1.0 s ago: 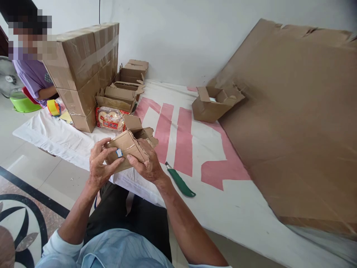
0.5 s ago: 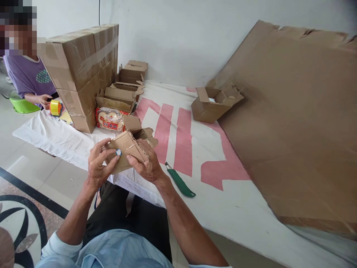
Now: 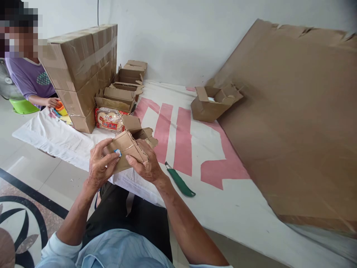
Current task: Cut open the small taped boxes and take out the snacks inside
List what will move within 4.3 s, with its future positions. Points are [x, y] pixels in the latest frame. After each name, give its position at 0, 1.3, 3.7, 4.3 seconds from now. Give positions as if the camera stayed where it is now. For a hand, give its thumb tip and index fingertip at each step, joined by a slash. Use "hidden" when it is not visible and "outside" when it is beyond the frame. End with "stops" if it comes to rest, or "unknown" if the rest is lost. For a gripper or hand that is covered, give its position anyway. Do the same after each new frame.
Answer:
open small cardboard box: [129, 147] [129, 147] [130, 156] [132, 162]
left hand: [116, 156]/[119, 156] [117, 155]/[118, 155] [65, 131]/[66, 129] [106, 149]/[111, 149]
right hand: [127, 154]/[127, 154] [127, 154]/[127, 154] [132, 164]/[128, 164] [140, 172]/[138, 157]

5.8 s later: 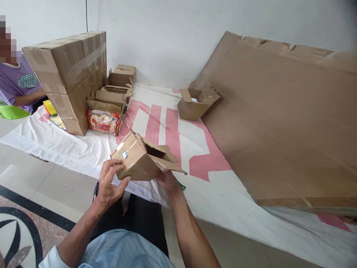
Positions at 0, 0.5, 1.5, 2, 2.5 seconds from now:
open small cardboard box: [144, 159] [146, 163] [150, 167] stops
small pale blue sticker: [125, 155] [125, 155] [127, 166] stops
left hand: [127, 175]/[125, 168] [132, 172]/[125, 166] [132, 172]/[128, 170] [129, 169]/[129, 171] [127, 167]/[128, 171]

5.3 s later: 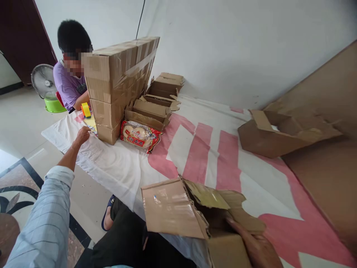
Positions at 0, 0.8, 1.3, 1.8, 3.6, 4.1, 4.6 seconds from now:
open small cardboard box: hidden [214, 225] [204, 231] [200, 222] [181, 221] [187, 191] [191, 210]
left hand: [89, 132]/[93, 131] [172, 247]/[170, 183] [184, 216]/[182, 205] [165, 196]/[164, 184] unknown

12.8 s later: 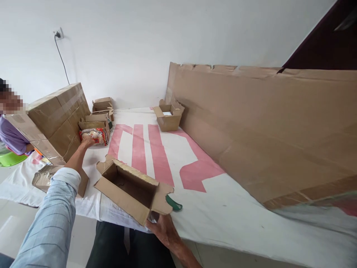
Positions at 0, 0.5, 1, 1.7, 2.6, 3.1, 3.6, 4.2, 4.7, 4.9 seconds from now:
open small cardboard box: hidden [128, 186] [127, 181] [94, 145] stops
small taped box with torn top: [53, 179] [53, 179] [53, 179] [53, 179] [53, 179] [78, 177] [84, 175] [123, 182] [109, 187] [108, 188]
green utility knife: [173, 203] [173, 203] [173, 203] [173, 203] [173, 203] [173, 203] [167, 187] [176, 186] [156, 192] [154, 193]

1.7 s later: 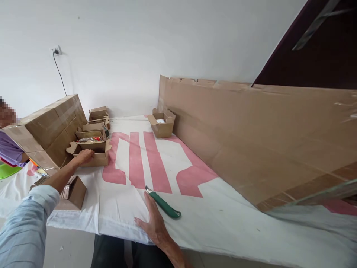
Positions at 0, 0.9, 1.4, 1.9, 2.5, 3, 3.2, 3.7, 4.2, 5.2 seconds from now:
small taped box with torn top: [70, 194] [70, 194] [74, 188] [79, 186] [110, 189] [108, 197] [110, 198] [114, 201] [115, 201] [120, 199]
green utility knife: [163, 205] [163, 205] [163, 205] [164, 195] [172, 193] [154, 201] [152, 202] [149, 201] stops
left hand: [93, 160]/[94, 159] [89, 157]/[90, 148] [72, 200]/[78, 173] [80, 187]/[88, 170] [130, 193]/[131, 169] [91, 198]/[87, 185] [92, 199]/[88, 185] [91, 203]/[90, 196] [93, 205]/[95, 197] [98, 196]/[101, 190]
right hand: [138, 217]/[143, 193] [138, 213]/[138, 198] [151, 202]/[150, 193] [159, 200]/[157, 193] [159, 195]/[160, 191] [163, 206]/[162, 200] stops

